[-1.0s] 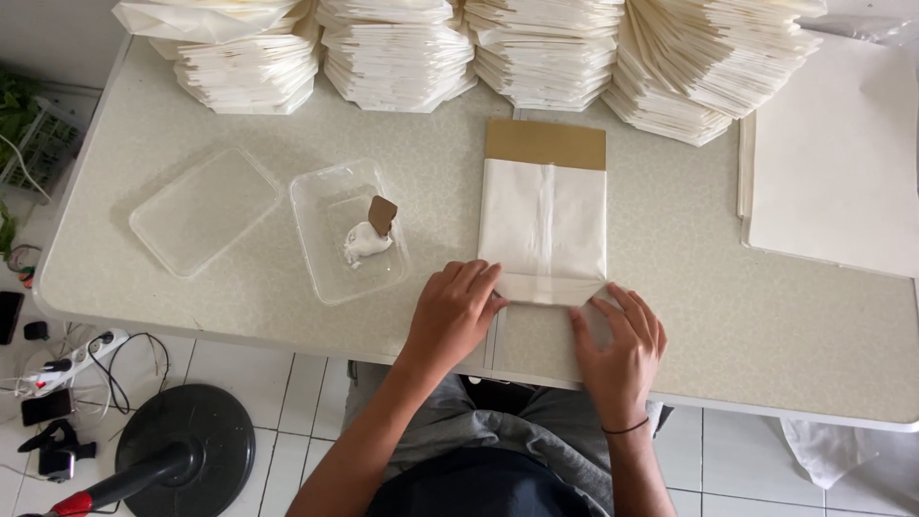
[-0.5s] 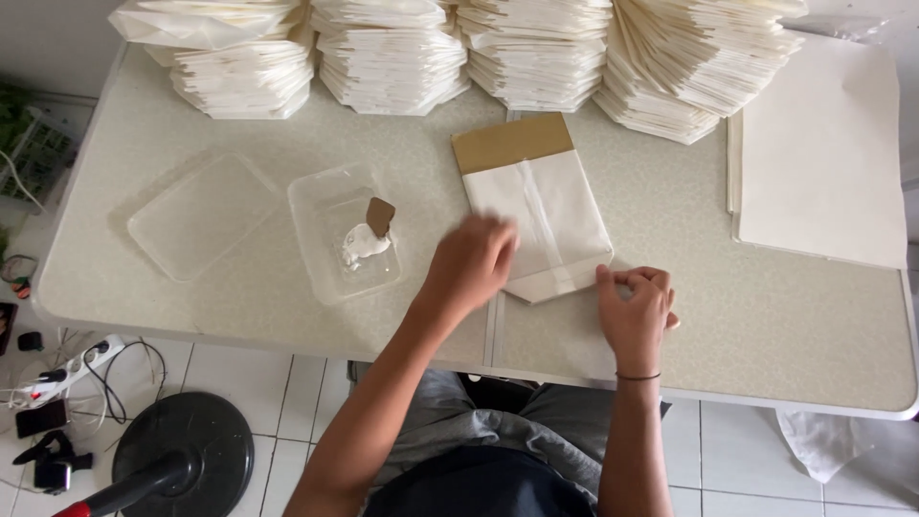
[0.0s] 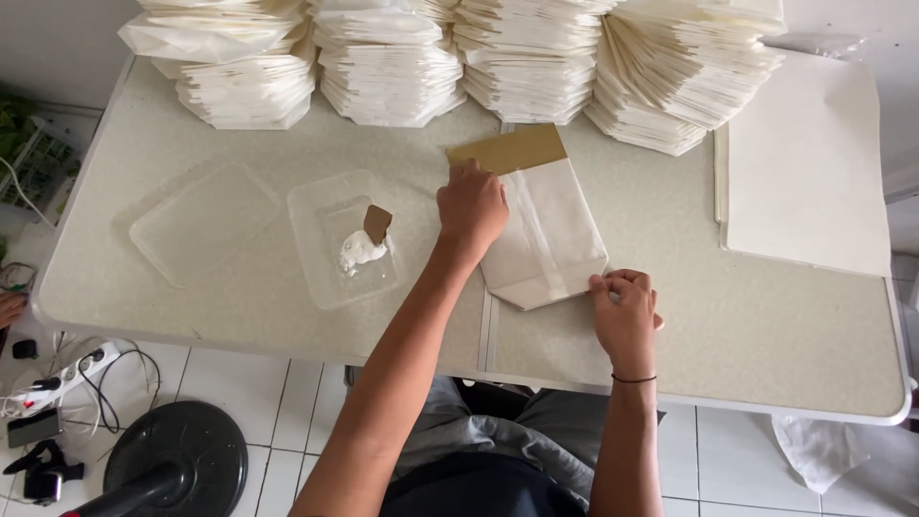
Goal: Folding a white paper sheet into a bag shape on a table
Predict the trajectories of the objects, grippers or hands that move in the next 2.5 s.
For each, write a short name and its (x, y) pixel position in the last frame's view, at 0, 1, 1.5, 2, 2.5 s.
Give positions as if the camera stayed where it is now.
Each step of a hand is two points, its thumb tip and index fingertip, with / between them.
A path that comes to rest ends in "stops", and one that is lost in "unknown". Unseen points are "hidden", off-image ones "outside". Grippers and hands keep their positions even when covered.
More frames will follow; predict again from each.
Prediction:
white paper bag: (538, 233) (541, 231) (541, 232) (540, 235) (554, 245)
left hand: (500, 189)/(486, 191) (492, 191)/(487, 195) (493, 189)/(487, 193) (503, 155)/(489, 154) (493, 157)/(494, 147)
right hand: (597, 278)/(593, 292) (571, 287)/(569, 303) (564, 294)/(564, 307) (572, 295)/(568, 310) (603, 305)/(596, 321)

